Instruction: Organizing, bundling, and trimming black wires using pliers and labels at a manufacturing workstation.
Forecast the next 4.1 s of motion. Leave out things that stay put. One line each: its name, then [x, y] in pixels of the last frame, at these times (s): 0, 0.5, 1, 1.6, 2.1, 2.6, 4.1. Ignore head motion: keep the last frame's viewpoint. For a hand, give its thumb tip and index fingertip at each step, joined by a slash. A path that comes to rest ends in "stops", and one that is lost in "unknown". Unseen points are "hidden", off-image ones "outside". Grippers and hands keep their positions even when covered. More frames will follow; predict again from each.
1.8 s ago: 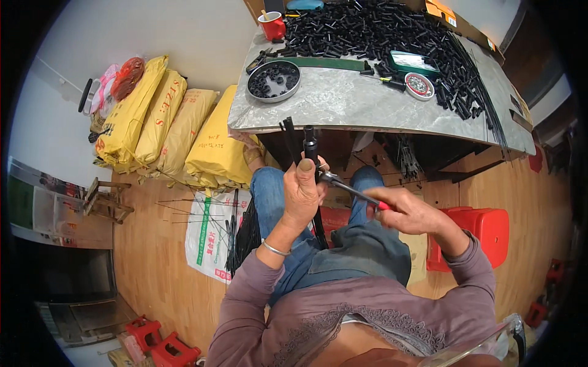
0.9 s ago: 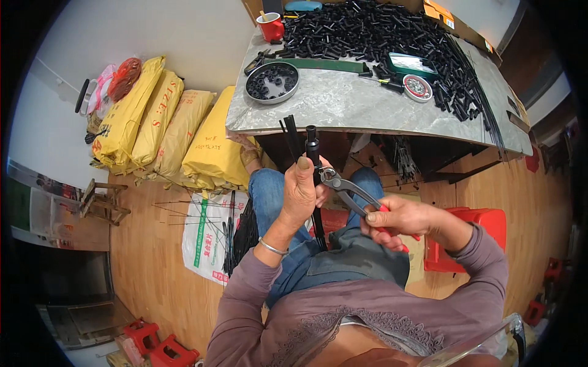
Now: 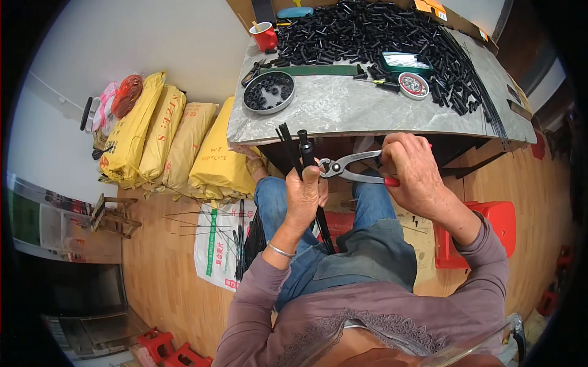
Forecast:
red-handled pincer pliers: [360, 168] [367, 172] [365, 201] [360, 194] [361, 194] [367, 200] [365, 184]
bundle of black wire ribs: [309, 182] [311, 180] [310, 184] [312, 188] [314, 195] [313, 193] [309, 184]
left hand: [307, 166]/[321, 169] [321, 163]/[322, 168] [319, 164]/[322, 170] [300, 169]/[323, 168] [309, 172]/[324, 174] [309, 177]/[330, 177] [292, 156]/[322, 169]
right hand: [394, 175]/[390, 159] [394, 183]/[392, 171] [379, 230]/[372, 218] [380, 216]/[376, 205] [385, 226]/[381, 216] [389, 231]/[383, 219] [378, 200]/[375, 181]

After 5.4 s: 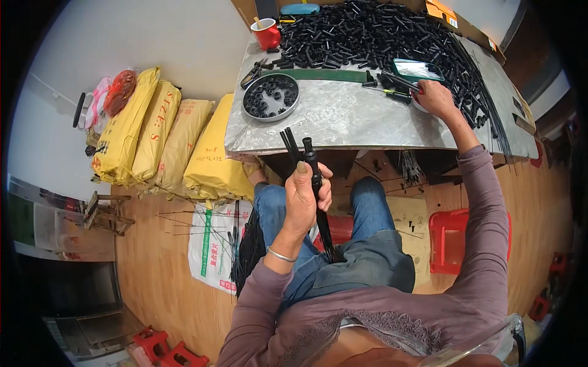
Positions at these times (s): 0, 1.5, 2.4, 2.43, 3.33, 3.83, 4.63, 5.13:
red-handled pincer pliers: [404, 84] [344, 163] [351, 149] [352, 149] [347, 163] [348, 166] [375, 112] [368, 149]
bundle of black wire ribs: [314, 188] [308, 202] [316, 202] [315, 202] [312, 202] [313, 204] [302, 198] [297, 195]
left hand: [299, 163]/[329, 176] [297, 180]/[319, 175] [305, 183]/[327, 172] [304, 182]/[328, 172] [300, 180]/[325, 169] [303, 182]/[327, 171] [281, 170]/[320, 182] [284, 165]/[315, 178]
right hand: [416, 92]/[423, 93] [325, 182]/[324, 187] [333, 164]/[328, 170] [334, 164]/[329, 171] [328, 183]/[324, 189] [328, 186]/[326, 188] [383, 124]/[392, 123] [370, 172]/[365, 166]

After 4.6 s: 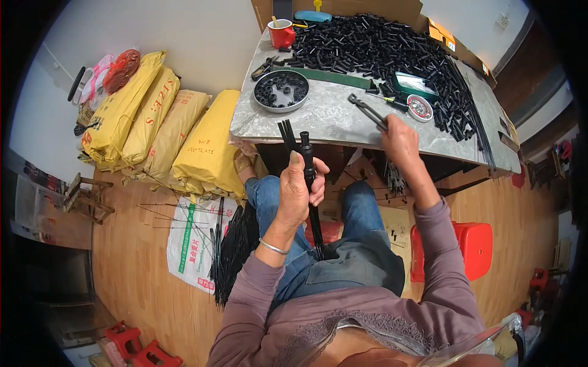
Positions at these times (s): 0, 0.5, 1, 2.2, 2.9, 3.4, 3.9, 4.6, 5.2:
red-handled pincer pliers: [375, 117] [369, 145] [357, 206] [361, 208] [402, 98] [414, 89] [373, 147] [331, 157] [336, 157]
bundle of black wire ribs: [309, 183] [304, 181] [310, 181] [321, 182] [328, 175] [327, 175] [320, 186] [307, 193] [306, 195]
left hand: [292, 154]/[325, 171] [295, 149]/[320, 167] [302, 151]/[329, 170] [309, 155]/[337, 182] [323, 144]/[338, 161] [322, 145]/[337, 161] [314, 162]/[329, 161] [298, 171]/[318, 165] [295, 167]/[318, 162]
right hand: [380, 128]/[389, 127] [371, 165]/[365, 162] [358, 219]/[344, 221] [362, 223]/[378, 234] [411, 106]/[413, 103] [418, 98]/[421, 100] [358, 150]/[356, 162] [321, 162]/[319, 163] [319, 175]/[317, 183]

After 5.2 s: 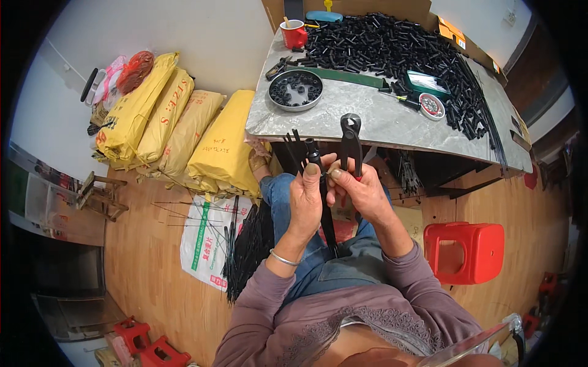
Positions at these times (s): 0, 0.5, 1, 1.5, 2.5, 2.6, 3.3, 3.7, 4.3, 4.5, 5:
red-handled pincer pliers: [351, 154] [353, 155] [353, 155] [354, 156] [370, 214] [372, 217] [365, 206] [381, 202] [374, 128] [384, 119] [392, 121]
bundle of black wire ribs: [322, 191] [322, 190] [321, 190] [322, 191] [325, 191] [327, 191] [325, 191] [332, 189] [312, 179] [305, 137] [307, 114]
left hand: [311, 163]/[334, 159] [313, 162]/[334, 157] [313, 164]/[334, 156] [313, 164]/[336, 158] [314, 163]/[347, 185] [314, 161]/[348, 183] [314, 161]/[343, 183] [322, 160]/[348, 180] [304, 130]/[308, 139] [298, 83]/[303, 106] [118, 9]/[157, 30]
right hand: [334, 171]/[332, 179] [336, 170]/[330, 175] [336, 171]/[332, 176] [336, 171]/[333, 177] [370, 231]/[361, 233] [370, 227]/[356, 229] [365, 219]/[371, 215] [383, 219]/[381, 218] [368, 141]/[383, 130] [371, 125]/[388, 118] [346, 223]/[328, 199]

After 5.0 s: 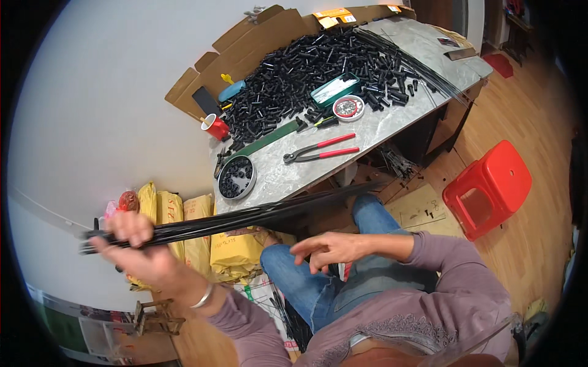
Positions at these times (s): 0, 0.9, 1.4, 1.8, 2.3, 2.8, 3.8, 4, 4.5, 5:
bundle of black wire ribs: [216, 223] [313, 237] [313, 258] [312, 257] [307, 242] [303, 238] [301, 251] stops
left hand: [90, 237]/[113, 235] [290, 227]/[292, 219] [289, 233]/[296, 240] [288, 230]/[290, 234] [254, 192]/[257, 192] [244, 175]/[240, 173] [259, 231]/[267, 219] [260, 233]/[269, 221] [260, 234]/[268, 222] [273, 231]/[268, 217]
right hand: [312, 267]/[294, 253] [322, 246]/[328, 237] [302, 242]/[308, 240] [302, 238]/[308, 233] [298, 234]/[299, 232] [294, 227]/[297, 227] [284, 243]/[290, 244] [283, 244]/[288, 244] [281, 244]/[286, 245] [281, 237]/[288, 239]

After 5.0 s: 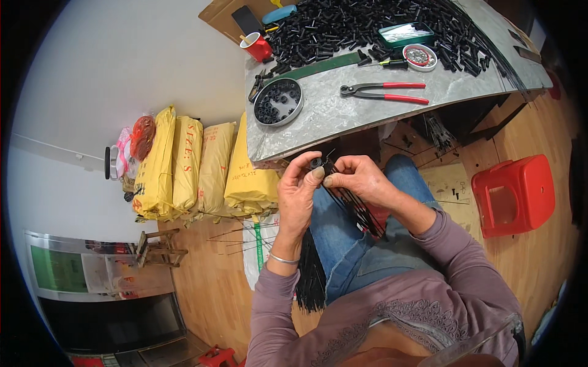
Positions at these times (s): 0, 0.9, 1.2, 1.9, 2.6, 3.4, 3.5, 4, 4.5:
red-handled pincer pliers: [383, 92] [383, 92] [383, 92] [383, 92] [383, 92] [383, 92] [383, 92] [376, 78] [367, 160]
bundle of black wire ribs: [351, 201] [358, 213] [352, 203] [347, 209] [343, 213] [340, 214] [346, 218] [338, 216] [338, 217]
small black plastic ring cap: [316, 164] [332, 183] [324, 163] [314, 182] [300, 186] [316, 194] [319, 195] [320, 185] [319, 184]
left hand: [323, 171]/[318, 153] [328, 184]/[344, 172] [319, 165]/[320, 158] [323, 185]/[319, 177] [300, 185]/[320, 186] [301, 189]/[329, 191] [297, 192]/[328, 191] [299, 180]/[334, 181] [300, 180]/[333, 179]
right hand: [328, 180]/[334, 184] [338, 197]/[350, 197] [330, 182]/[345, 185] [333, 189]/[336, 193] [337, 176]/[342, 172] [332, 177]/[338, 186] [348, 146]/[354, 149] [381, 100]/[393, 94] [394, 154]/[388, 146]

